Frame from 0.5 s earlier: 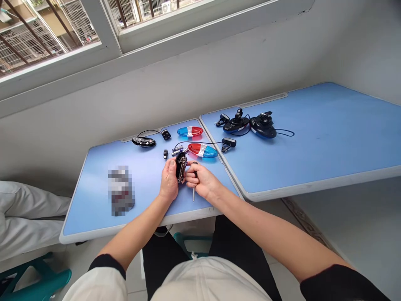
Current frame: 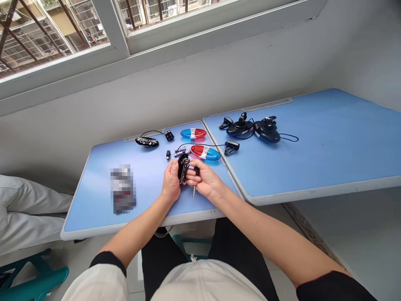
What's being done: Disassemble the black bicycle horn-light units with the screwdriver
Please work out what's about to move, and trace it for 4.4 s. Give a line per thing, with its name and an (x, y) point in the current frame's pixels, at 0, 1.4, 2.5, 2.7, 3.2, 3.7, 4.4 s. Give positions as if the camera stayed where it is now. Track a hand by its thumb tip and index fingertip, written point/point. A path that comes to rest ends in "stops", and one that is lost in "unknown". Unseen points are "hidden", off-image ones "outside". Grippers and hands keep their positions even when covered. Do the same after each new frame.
black-handled screwdriver: (196, 177) (198, 187) (192, 138) (194, 140) (215, 148) (215, 135) (155, 132)
opened black horn-light base with wired switch: (183, 168) (183, 168) (179, 169) (177, 169) (170, 173) (157, 150) (151, 151)
blue and silver battery: (190, 168) (192, 172) (187, 144) (188, 146) hidden hidden hidden
left hand: (178, 159)/(182, 163) (180, 162)/(183, 166) (176, 157)/(181, 164) (173, 156)/(181, 163) (175, 171)/(171, 169) (159, 153)/(156, 147) (152, 153)/(151, 147)
right hand: (186, 164)/(192, 165) (194, 172)/(196, 167) (194, 142)/(192, 143) (196, 144)/(195, 144) (214, 157)/(212, 151) (211, 141)/(215, 141) (154, 140)/(156, 138)

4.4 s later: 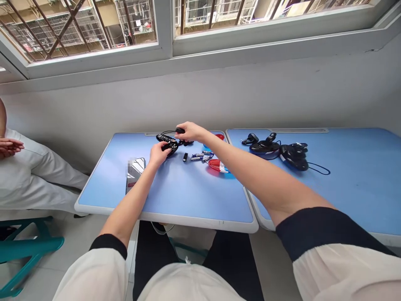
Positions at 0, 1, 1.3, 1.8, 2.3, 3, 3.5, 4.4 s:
black-handled screwdriver: (180, 131) (327, 120) (347, 147) (330, 161) (351, 181) (233, 158) (234, 161) (238, 167)
black horn-light unit with mount and wired switch: (265, 149) (265, 149) (265, 149) (279, 139) (236, 185) (210, 182) (204, 179) (203, 179)
red and blue light cover: (221, 167) (221, 167) (221, 167) (221, 167) (221, 167) (229, 153) (230, 146) (230, 146)
left hand: (171, 150)/(170, 145) (174, 155)/(170, 148) (252, 154)/(245, 143) (281, 145)/(265, 143) (237, 196)/(233, 175) (209, 192)/(209, 176) (202, 188)/(204, 173) (203, 188)/(204, 174)
right hand: (177, 138)/(180, 137) (297, 122)/(300, 119) (321, 144)/(323, 144) (309, 164)/(314, 158) (320, 174)/(322, 175) (226, 161)/(234, 156) unknown

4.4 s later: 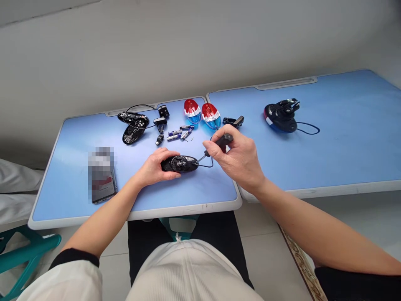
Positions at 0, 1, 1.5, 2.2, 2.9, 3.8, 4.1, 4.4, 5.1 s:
black-handled screwdriver: (217, 146) (207, 152) stops
right hand: (202, 143)/(216, 148) (196, 147)/(211, 150) (201, 153)/(213, 153) (197, 156)/(208, 153) (202, 158)/(207, 151) (197, 160)/(205, 159) (204, 160)/(208, 155) (195, 157)/(209, 157) (204, 160)/(205, 155)

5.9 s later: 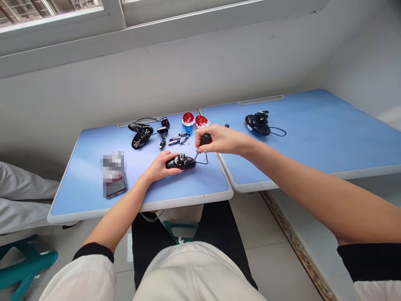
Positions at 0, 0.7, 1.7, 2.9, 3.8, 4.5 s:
black-handled screwdriver: (203, 143) (209, 142) (207, 148) (222, 140) (211, 147) (206, 145)
right hand: (197, 152)/(200, 148) (202, 154)/(203, 149) (197, 150)/(207, 146) (215, 144)/(221, 142) (208, 150)/(212, 150) (198, 149)/(207, 146)

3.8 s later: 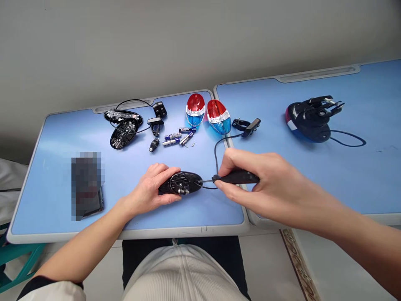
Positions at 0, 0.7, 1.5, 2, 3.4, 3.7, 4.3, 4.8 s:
black-handled screwdriver: (231, 178) (222, 175) (215, 187) (219, 179) (222, 173) (214, 169) (226, 177) (223, 172)
right hand: (224, 181)/(233, 186) (206, 179)/(223, 178) (191, 202)/(213, 191) (202, 188)/(214, 182) (203, 185)/(209, 176) (202, 185)/(202, 169) (221, 189)/(220, 189) (214, 181)/(223, 182)

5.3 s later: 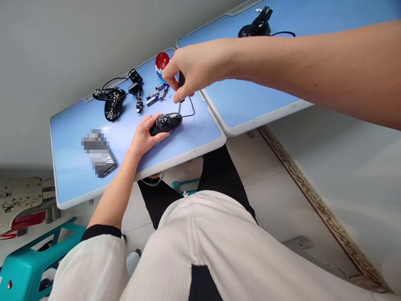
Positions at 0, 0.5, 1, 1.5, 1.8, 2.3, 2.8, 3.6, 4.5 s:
right hand: (177, 102)/(181, 92) (176, 97)/(183, 91) (172, 101)/(181, 94) (171, 98)/(184, 92) (178, 98)/(178, 89) (179, 99)/(177, 94) (177, 98)/(179, 92) (179, 101)/(180, 99) (175, 93)/(177, 89)

